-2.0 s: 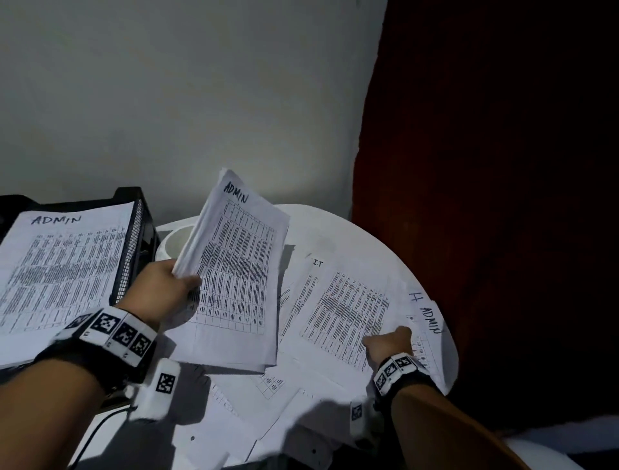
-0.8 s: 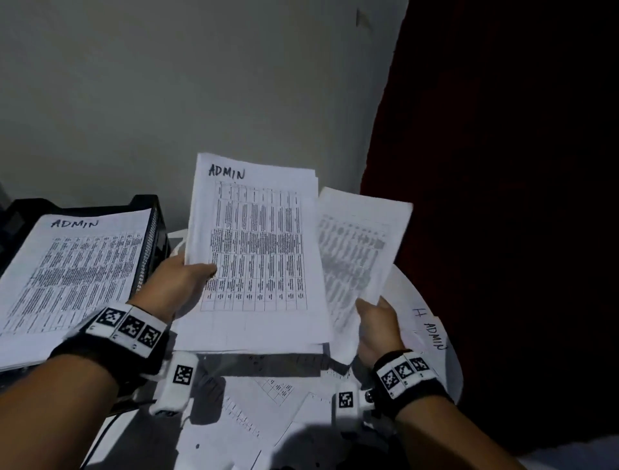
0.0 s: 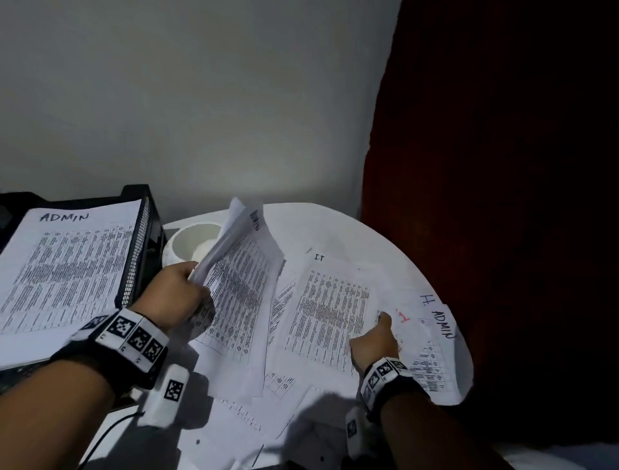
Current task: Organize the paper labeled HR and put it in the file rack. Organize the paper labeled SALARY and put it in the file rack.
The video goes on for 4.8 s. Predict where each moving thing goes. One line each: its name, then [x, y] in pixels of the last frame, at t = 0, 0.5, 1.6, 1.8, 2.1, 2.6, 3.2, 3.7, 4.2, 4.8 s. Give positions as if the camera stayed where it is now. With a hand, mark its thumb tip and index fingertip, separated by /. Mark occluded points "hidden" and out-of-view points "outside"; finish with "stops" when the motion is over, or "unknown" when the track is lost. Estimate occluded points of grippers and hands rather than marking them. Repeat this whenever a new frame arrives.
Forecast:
stack of papers labeled ADMIN: [237, 296] [237, 283] [231, 211] [223, 231] hidden hidden hidden hidden hidden hidden
printed sheet labeled I.T.: [324, 318] [352, 274] [305, 236] [291, 269] [287, 287] [292, 278] [19, 196] [70, 283] [78, 277] [65, 278]
left hand: [205, 293]/[207, 288] [205, 281]/[207, 270] [240, 267]/[242, 254] [239, 270]/[240, 252] [234, 278]/[241, 243] [236, 285]/[237, 283] outside outside outside [242, 286]/[245, 276]
right hand: [359, 342]/[382, 316] [380, 306]/[375, 286] [336, 275]/[346, 251] [334, 280]/[343, 250] [337, 292]/[342, 257] [325, 315]/[324, 286] [350, 274]/[355, 265] [346, 280]/[347, 275] [353, 282]/[355, 273] [359, 326]/[359, 324]

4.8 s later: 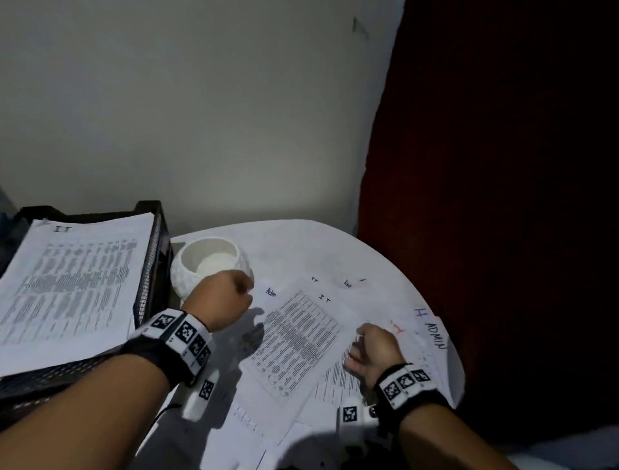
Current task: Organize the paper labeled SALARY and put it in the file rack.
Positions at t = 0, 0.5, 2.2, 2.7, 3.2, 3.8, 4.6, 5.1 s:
printed sheets labeled I.T: [293, 344] [291, 346] [289, 313] [272, 313] [258, 300] [248, 291] hidden hidden
sheet labeled SECURITY in red: [343, 378] [343, 378] [343, 378] [353, 347] [384, 276] [365, 281] [278, 305] [240, 285]
left hand: [249, 296]/[252, 287] [248, 337]/[247, 322] [246, 322]/[250, 320] [228, 330]/[236, 316] [212, 307]/[224, 297] [208, 301]/[221, 294] [235, 302]/[234, 308] [201, 284]/[200, 287]
right hand: [356, 335]/[357, 333] [321, 348]/[328, 353] [359, 341]/[356, 339] [390, 356]/[388, 359] [420, 280]/[420, 265] [406, 283]/[402, 266] [340, 316]/[347, 307] [343, 342]/[381, 330]

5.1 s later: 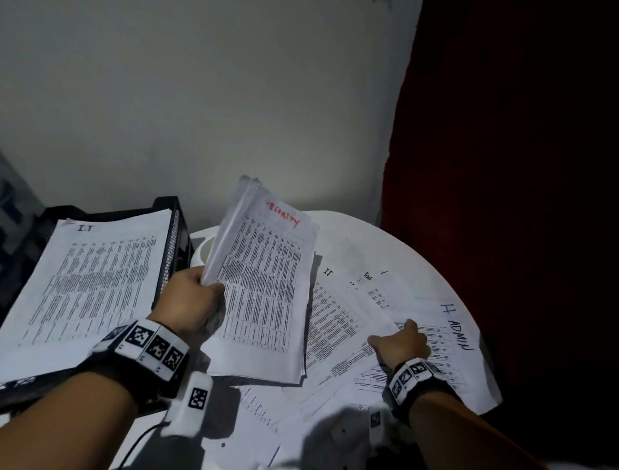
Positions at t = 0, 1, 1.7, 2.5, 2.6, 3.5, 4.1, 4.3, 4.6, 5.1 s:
sheet labeled SECURITY in red: [259, 283] [259, 290] [247, 258] [284, 308] [290, 305] hidden hidden hidden hidden hidden
printed sheet labeled IT: [337, 329] [327, 323] [345, 323] [331, 365] [328, 361] [309, 294] [277, 275] [266, 274] [290, 278] hidden
printed sheet labeled H.R: hidden [363, 299] [413, 259] [383, 292] [387, 294] [382, 262] [423, 247] [437, 235] [375, 282] [323, 309]
left hand: [219, 282]/[219, 286] [221, 286]/[218, 288] [197, 257]/[207, 259] [255, 331]/[253, 336] [269, 329]/[260, 337] [270, 289]/[280, 290] [231, 275]/[235, 287] [223, 267]/[229, 278] [269, 271]/[278, 274] [275, 258]/[289, 269]
right hand: [369, 341]/[410, 328] [370, 330]/[369, 328] [431, 278]/[418, 274] [402, 317]/[404, 318] [399, 316]/[403, 319] [388, 273]/[386, 275] [467, 231]/[460, 220] [487, 224]/[480, 209] [403, 258]/[394, 246] [369, 294]/[362, 289]

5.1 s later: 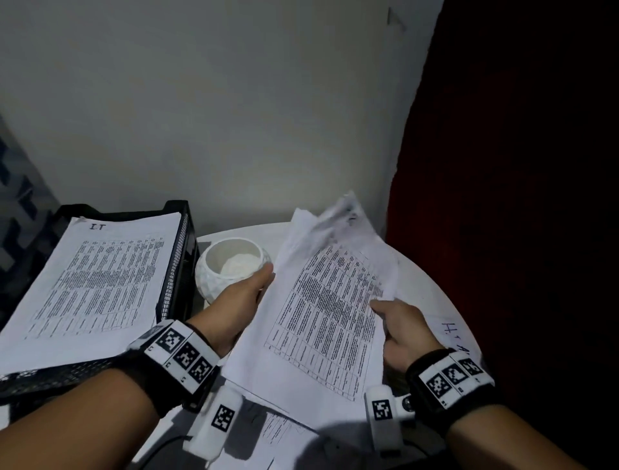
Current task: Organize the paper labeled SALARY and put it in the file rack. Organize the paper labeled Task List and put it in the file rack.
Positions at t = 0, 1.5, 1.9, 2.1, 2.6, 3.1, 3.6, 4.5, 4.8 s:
printed sheet labeled H.R: [324, 320] [277, 375] [172, 432] [132, 421] [118, 420] [130, 385] [96, 404] hidden hidden
printed sheet labeled Admin: hidden hidden [267, 394] [267, 394] [267, 394] [267, 394] [267, 394] [287, 389] [287, 362]
printed sheet labeled ADMIN: hidden [361, 354] [361, 354] [361, 354] [361, 354] [361, 354] [361, 354] [361, 354] [394, 357]
left hand: [279, 267]/[292, 278] [214, 376]/[229, 365] [89, 468]/outside [48, 418]/[36, 421] [35, 453]/[34, 456] [82, 392]/[74, 382] [223, 441]/[212, 459] [251, 361]/[243, 359] [250, 329]/[250, 332]
right hand: [370, 307]/[363, 302] [326, 345]/[323, 327] [318, 349]/[327, 317] [358, 337]/[364, 311] [366, 327]/[365, 304] [365, 335]/[362, 315] [374, 327]/[374, 312] [385, 352]/[382, 356] [429, 382]/[454, 388]

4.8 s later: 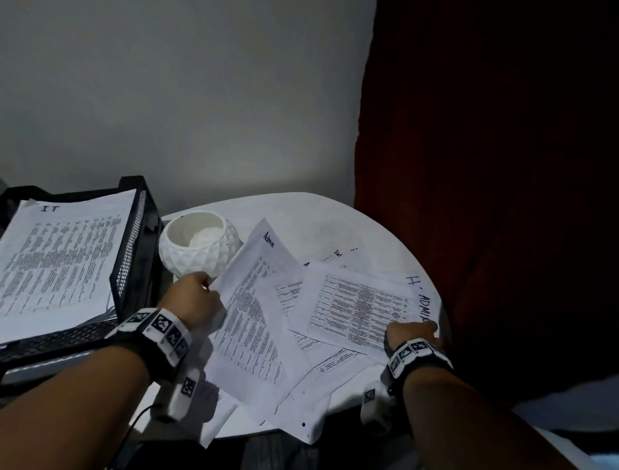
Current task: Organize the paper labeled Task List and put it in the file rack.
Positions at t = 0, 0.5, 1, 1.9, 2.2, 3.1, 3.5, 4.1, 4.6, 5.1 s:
printed sheet labeled Admin: [250, 320] [219, 255] [184, 228] hidden hidden hidden hidden hidden hidden hidden
printed sheet labeled ADMIN: [360, 312] [343, 306] [333, 285] [278, 328] [254, 314] [220, 286] [229, 270] [261, 298] [225, 301] [242, 283]
unlabeled printed sheet: hidden hidden hidden hidden [340, 308] [323, 305] [339, 279] hidden hidden hidden
printed sheet labeled ADMIN: hidden hidden hidden hidden hidden hidden hidden hidden [297, 324] [306, 314]
left hand: [213, 294]/[214, 297] [161, 245]/[163, 248] [122, 223]/[125, 224] [248, 307]/[240, 299] [215, 289]/[204, 300] [176, 267]/[177, 271] [184, 256]/[187, 259] [207, 274]/[206, 259] [188, 275]/[193, 271] [197, 264]/[201, 263]
right hand: [389, 329]/[414, 333] [405, 328]/[403, 325] [402, 260]/[393, 259] [336, 272]/[330, 269] [377, 287]/[369, 290] [372, 313]/[407, 299] [385, 258]/[378, 251] [315, 243]/[305, 242] [346, 300]/[368, 291] [351, 277]/[347, 271]

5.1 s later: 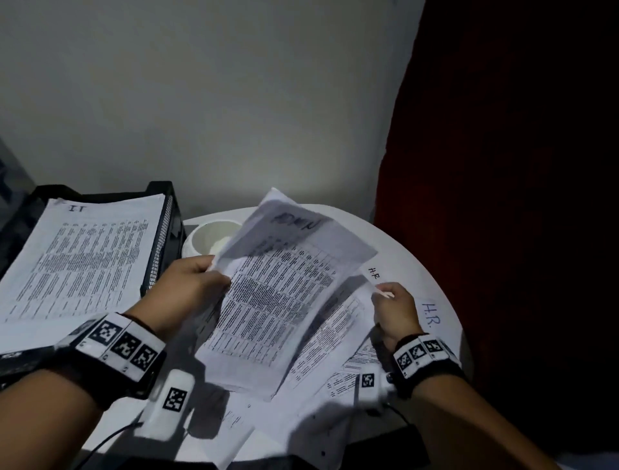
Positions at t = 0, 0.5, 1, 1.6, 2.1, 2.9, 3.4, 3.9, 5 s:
printed sheet labeled ADMIN: [271, 300] [294, 312] [256, 316] [253, 306] [236, 270] hidden hidden hidden hidden
printed sheet labeled ADMIN: [329, 334] [383, 288] hidden hidden hidden hidden hidden hidden hidden
printed sheet labeled Task List: [360, 303] [360, 303] [360, 303] [360, 303] [357, 302] [308, 323] [297, 245] [290, 298] [242, 190]
left hand: [231, 281]/[235, 280] [242, 289]/[250, 289] [216, 298]/[227, 296] [215, 291]/[226, 283] [197, 262]/[207, 250] [263, 260]/[286, 286] [244, 257]/[252, 251] [228, 298]/[236, 280] [151, 219]/[170, 217]
right hand: [376, 299]/[373, 293] [370, 262]/[367, 250] [386, 308]/[399, 308] [394, 309]/[390, 309] [436, 220]/[435, 214] [396, 246]/[398, 238] [347, 262]/[339, 249] [340, 317]/[332, 296] [344, 261]/[353, 245]

